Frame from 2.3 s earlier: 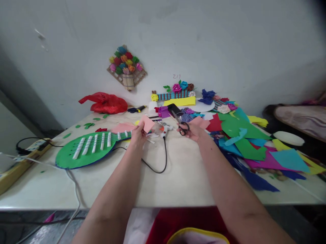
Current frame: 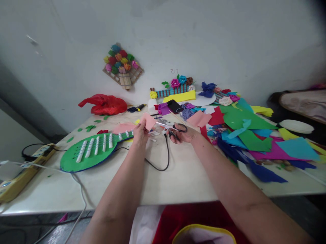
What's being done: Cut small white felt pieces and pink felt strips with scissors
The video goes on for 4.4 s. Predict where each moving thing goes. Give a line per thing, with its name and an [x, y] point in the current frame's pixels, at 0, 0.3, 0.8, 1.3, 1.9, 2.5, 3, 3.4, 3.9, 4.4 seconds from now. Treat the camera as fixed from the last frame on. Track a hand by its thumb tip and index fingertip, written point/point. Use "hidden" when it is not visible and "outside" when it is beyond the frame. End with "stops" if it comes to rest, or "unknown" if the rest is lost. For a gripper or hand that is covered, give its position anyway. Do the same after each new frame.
right hand: [174, 124]/[169, 134] [174, 123]/[167, 134] [172, 121]/[166, 132] [171, 120]/[163, 130] [167, 123]/[162, 130] [171, 121]/[162, 132] [171, 121]/[162, 131] [171, 119]/[161, 129] [168, 119]/[160, 129] [166, 122]/[160, 129]

